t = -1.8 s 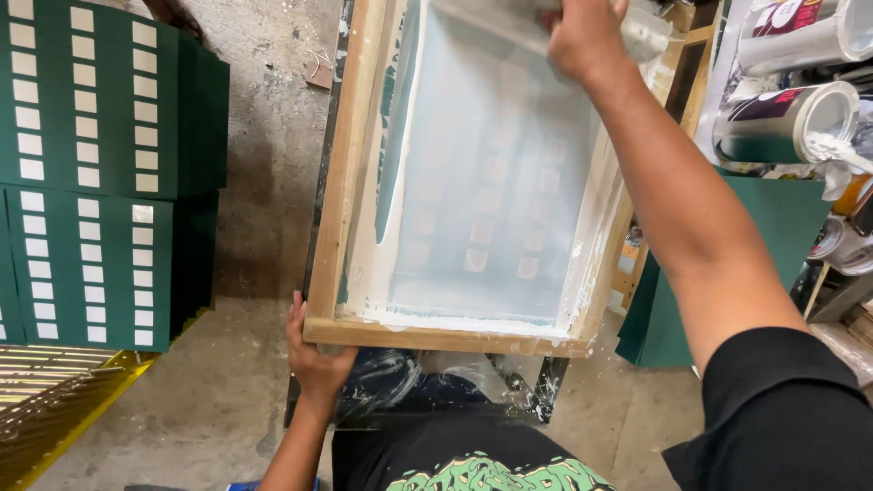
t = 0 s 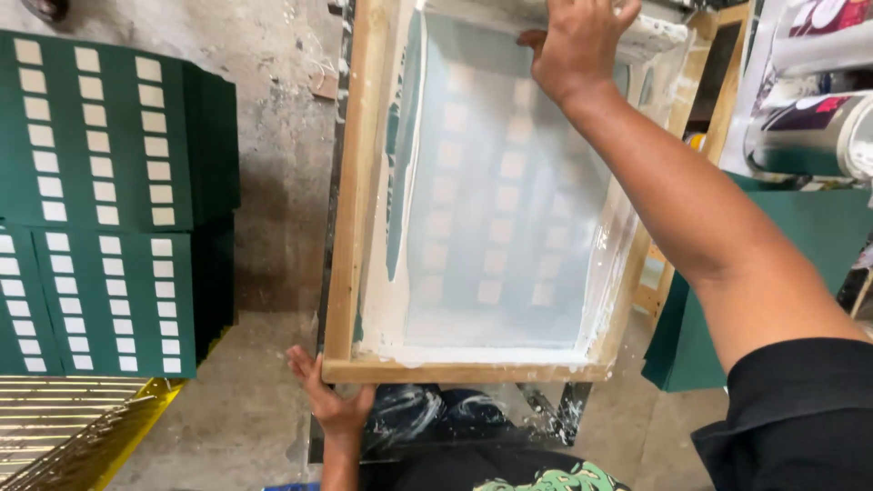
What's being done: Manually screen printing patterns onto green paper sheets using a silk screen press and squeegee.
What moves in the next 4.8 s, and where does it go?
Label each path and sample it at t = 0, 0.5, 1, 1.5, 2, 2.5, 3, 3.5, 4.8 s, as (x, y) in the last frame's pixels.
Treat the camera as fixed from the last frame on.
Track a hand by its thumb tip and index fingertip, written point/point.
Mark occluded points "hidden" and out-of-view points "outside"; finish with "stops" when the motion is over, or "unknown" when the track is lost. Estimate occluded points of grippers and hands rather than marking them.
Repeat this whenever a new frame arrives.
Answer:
wooden silk screen frame: (502, 184) (505, 205) hidden hidden hidden (486, 161) (486, 161) (486, 161) (672, 195)
green paper sheet: (798, 245) (798, 245) (798, 245) (698, 291) (697, 277) (698, 291) (474, 269) (421, 256) (470, 218)
left hand: (366, 363)/(318, 350) (375, 380)/(306, 384) (412, 369)/(300, 357) (626, 322)/(596, 301) (572, 286)/(563, 286) (585, 308)/(590, 288) (358, 298)/(364, 284) (499, 275)/(469, 210) (332, 261)/(261, 203)

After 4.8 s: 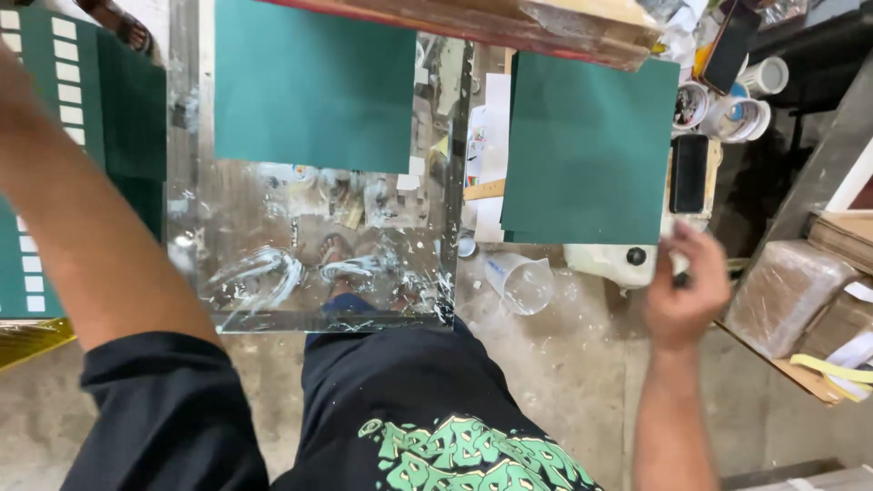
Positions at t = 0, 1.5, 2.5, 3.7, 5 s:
wooden silk screen frame: (477, 20) (325, 46) (361, 118) (353, 72) hidden
ink-covered squeegee: hidden outside (364, 191) hidden hidden
green paper sheet: (593, 147) (593, 147) (593, 147) (593, 147) (576, 154)
left hand: (169, 82)/(92, 10) (225, 213)/(168, 183) (269, 220)/(198, 194) (222, 233)/(157, 207) (486, 189)/(475, 175)
right hand: (658, 239)/(661, 239) outside (350, 203)/(354, 171) unknown

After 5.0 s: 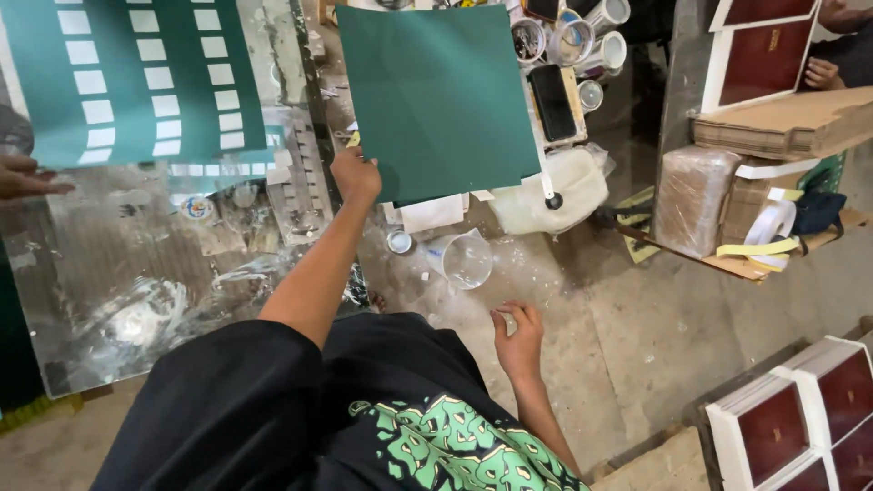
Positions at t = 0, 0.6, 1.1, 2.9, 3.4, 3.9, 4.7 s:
wooden silk screen frame: hidden (126, 53) (126, 53) (102, 24) (169, 35) (177, 46) (205, 90)
ink-covered squeegee: hidden hidden hidden hidden outside outside (248, 162)
green paper sheet: (436, 102) (138, 121) (136, 188) hidden hidden hidden hidden
left hand: (374, 160)/(359, 149) (63, 186)/(36, 167) (274, 152)/(267, 118) (68, 216)/outside (126, 230)/(42, 203) (125, 235)/(50, 211) (163, 221)/(82, 213)
right hand: (496, 313)/(500, 309) (435, 298)/(432, 296) (392, 315)/(396, 310) unknown

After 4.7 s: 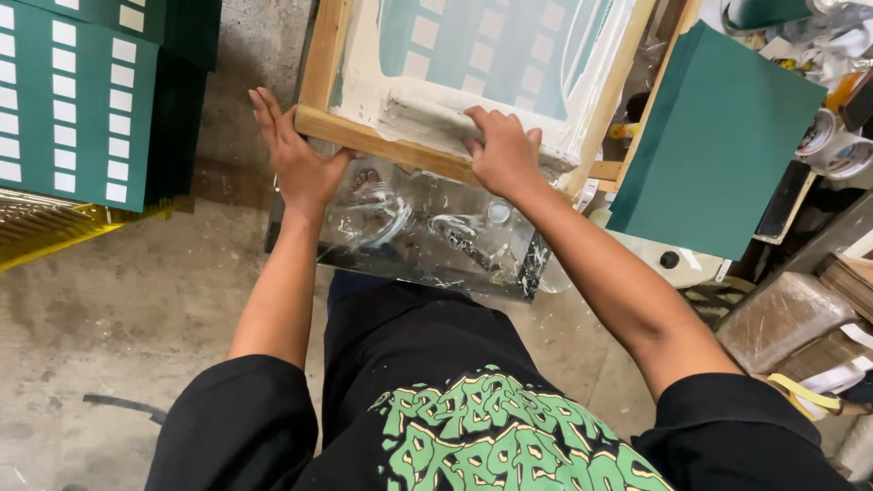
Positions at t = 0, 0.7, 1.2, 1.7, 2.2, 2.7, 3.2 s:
wooden silk screen frame: (484, 34) outside outside outside (684, 8) stops
ink-covered squeegee: (480, 131) outside hidden hidden hidden hidden hidden
green paper sheet: (720, 143) (720, 143) (720, 143) (720, 143) (720, 143) (705, 165) (569, 115)
left hand: (362, 143)/(295, 103) (333, 152)/(280, 114) (326, 152)/(267, 115) (349, 158)/(218, 98) (311, 18)/outside (605, 186)/(565, 152) (443, 105)/(431, 89)
right hand: (468, 145)/(469, 116) outside unknown

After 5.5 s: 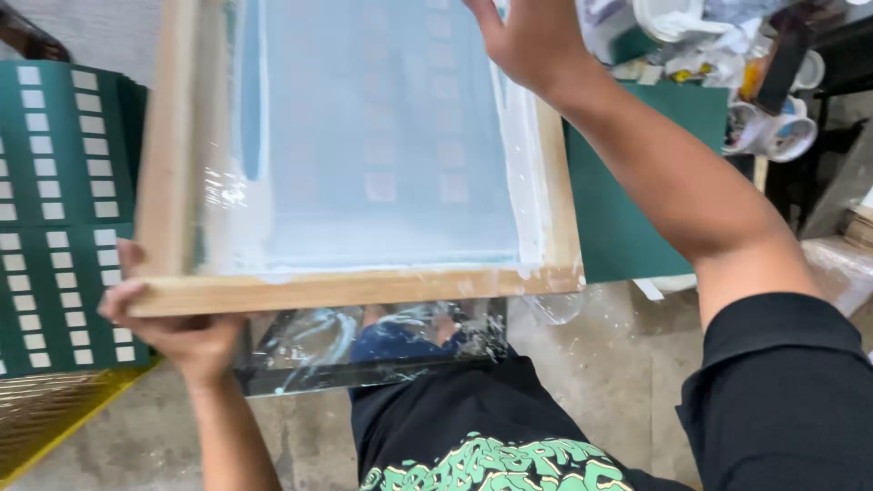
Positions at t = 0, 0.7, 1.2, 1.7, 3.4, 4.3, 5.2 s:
wooden silk screen frame: (368, 116) (298, 2) (304, 52) (349, 171) (250, 68) hidden (520, 103)
ink-covered squeegee: hidden outside (402, 104) (414, 219) hidden hidden hidden
green paper sheet: hidden hidden hidden hidden hidden (337, 117) (354, 146)
left hand: (239, 290)/(144, 281) (280, 263)/(216, 234) (297, 248)/(230, 220) (317, 252)/(244, 232) (275, 287)/(170, 267) (318, 161)/(293, 170) (286, 195)/(279, 198)

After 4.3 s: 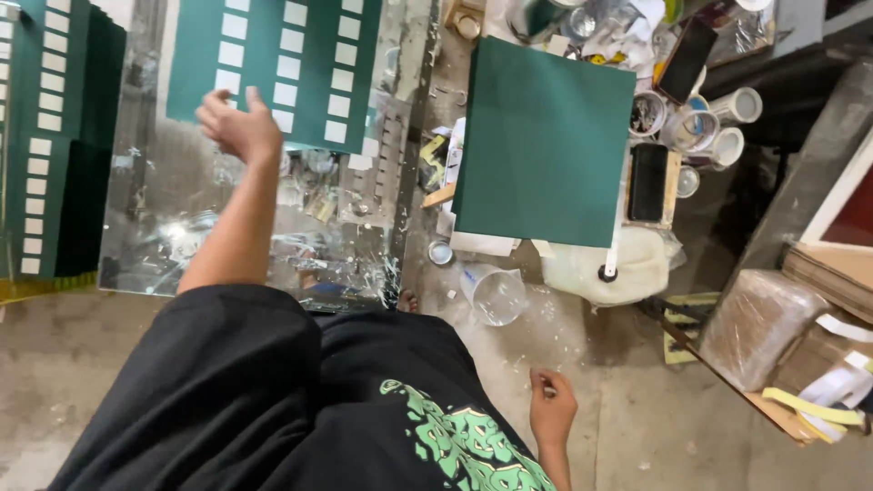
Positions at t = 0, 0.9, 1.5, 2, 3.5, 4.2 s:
green paper sheet: (280, 55) (301, 96) (182, 126) (192, 93) hidden hidden
green paper sheet: (546, 143) (546, 143) (546, 143) (546, 143) (571, 176) (502, 161)
left hand: (258, 94)/(230, 95) (232, 134)/(226, 138) (88, 175)/(74, 162) (256, 143)/(228, 132) (486, 186)/(481, 183) (378, 156)/(378, 139)
right hand: (534, 372)/(537, 370) (482, 336)/(491, 333) (418, 304)/(421, 299) (463, 385)/(467, 380) (522, 366)/(524, 364) (489, 342)/(494, 337)

